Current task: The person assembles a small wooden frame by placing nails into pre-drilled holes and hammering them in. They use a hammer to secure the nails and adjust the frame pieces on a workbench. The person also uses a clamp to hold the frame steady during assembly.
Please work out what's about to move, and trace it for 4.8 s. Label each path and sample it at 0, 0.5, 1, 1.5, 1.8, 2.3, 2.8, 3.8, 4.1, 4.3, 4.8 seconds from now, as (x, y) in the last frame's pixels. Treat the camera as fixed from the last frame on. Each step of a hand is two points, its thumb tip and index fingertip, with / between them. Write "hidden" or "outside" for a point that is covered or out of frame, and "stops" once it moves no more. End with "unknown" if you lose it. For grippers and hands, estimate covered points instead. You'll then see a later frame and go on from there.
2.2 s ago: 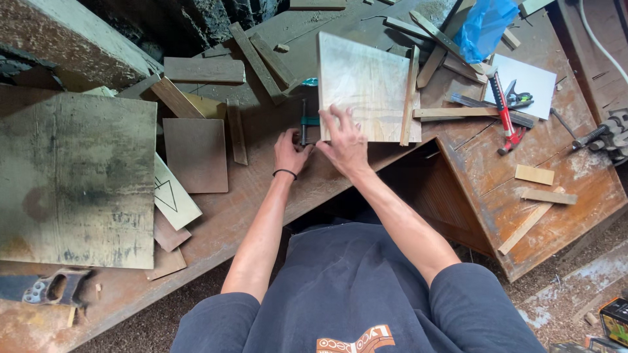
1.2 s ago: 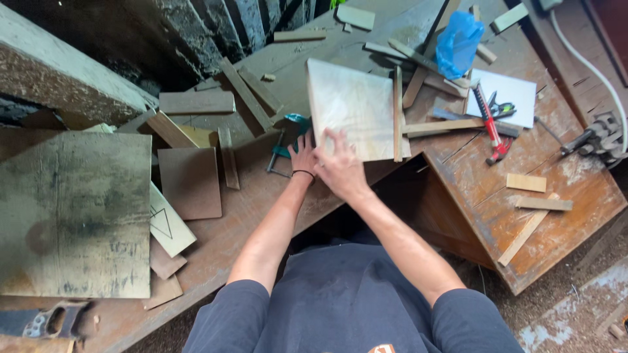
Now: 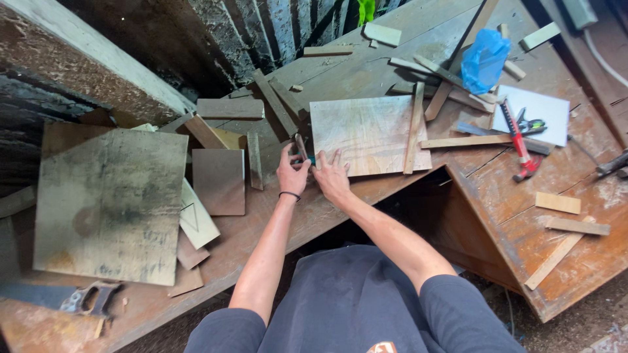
folded brown sandpaper: (300, 147) (324, 133) (345, 109) (366, 108) (373, 111) (372, 118) (386, 117) (434, 143) (459, 159) (480, 175) (526, 253)
short wooden strip: (577, 227) (577, 227) (577, 227) (577, 227) (577, 227) (577, 227) (577, 227) (577, 227) (577, 227) (577, 227) (591, 255)
left hand: (308, 161)/(292, 143) (327, 147)/(324, 138) (346, 129)/(345, 119) (365, 129)/(366, 117) (365, 125)/(367, 115) (363, 128)/(362, 117) (375, 125)/(374, 115) (383, 129)/(382, 123) (397, 133)/(392, 128) (405, 139)/(398, 136) (423, 194)/(422, 190)
right hand: (322, 176)/(314, 166) (331, 139)/(328, 133) (346, 124)/(347, 116) (365, 120)/(369, 109) (375, 116)/(377, 108) (375, 123)/(380, 110) (387, 121)/(395, 108) (422, 142)/(429, 138) (442, 158)/(450, 156) (460, 176)/(463, 173) (493, 244)/(505, 257)

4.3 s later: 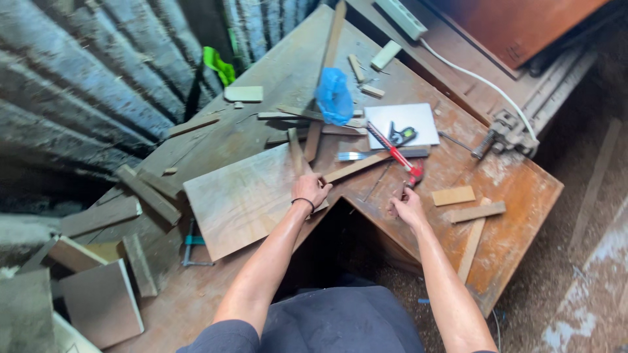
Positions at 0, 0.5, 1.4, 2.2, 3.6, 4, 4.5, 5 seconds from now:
folded brown sandpaper: (403, 193) (465, 249) (472, 255) (435, 205) hidden (322, 168) (344, 143) (343, 148)
long light wooden strip: (473, 243) (473, 243) (497, 237) (413, 195) (300, 179) (311, 186) (318, 184) (324, 180)
short wooden strip: (477, 212) (495, 237) (490, 234) (436, 182) (328, 158) stops
left hand: (331, 186)/(325, 184) (366, 227)/(364, 224) (419, 264)/(420, 244) (355, 232)/(347, 224) (295, 231)/(296, 226) (298, 225)/(302, 227) stops
right hand: (393, 198)/(394, 195) (449, 248)/(464, 256) (448, 246)/(463, 252) (413, 205)/(427, 208) (305, 204)/(293, 198) (319, 170)/(318, 157) (330, 148)/(334, 140) (331, 151)/(335, 152)

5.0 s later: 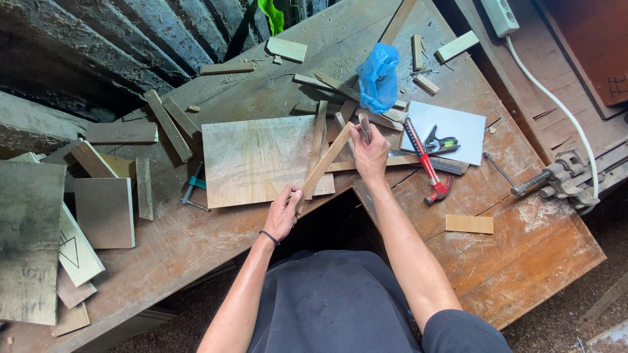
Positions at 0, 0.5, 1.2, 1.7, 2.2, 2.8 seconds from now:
folded brown sandpaper: (365, 128) (355, 133) (341, 125) (278, 188) (298, 149) (276, 152)
long light wooden strip: (326, 162) (314, 149) (318, 163) (283, 172) (279, 175) (260, 179)
left hand: (299, 192)/(302, 197) (296, 186)/(296, 184) (301, 195)/(299, 193) (270, 204)/(266, 196) (265, 204)/(263, 200) (252, 208)/(249, 201)
right hand: (352, 129)/(356, 130) (344, 135)/(354, 128) (336, 137)/(335, 122) (283, 195)/(279, 183) (295, 161)/(292, 149) (281, 163)/(275, 155)

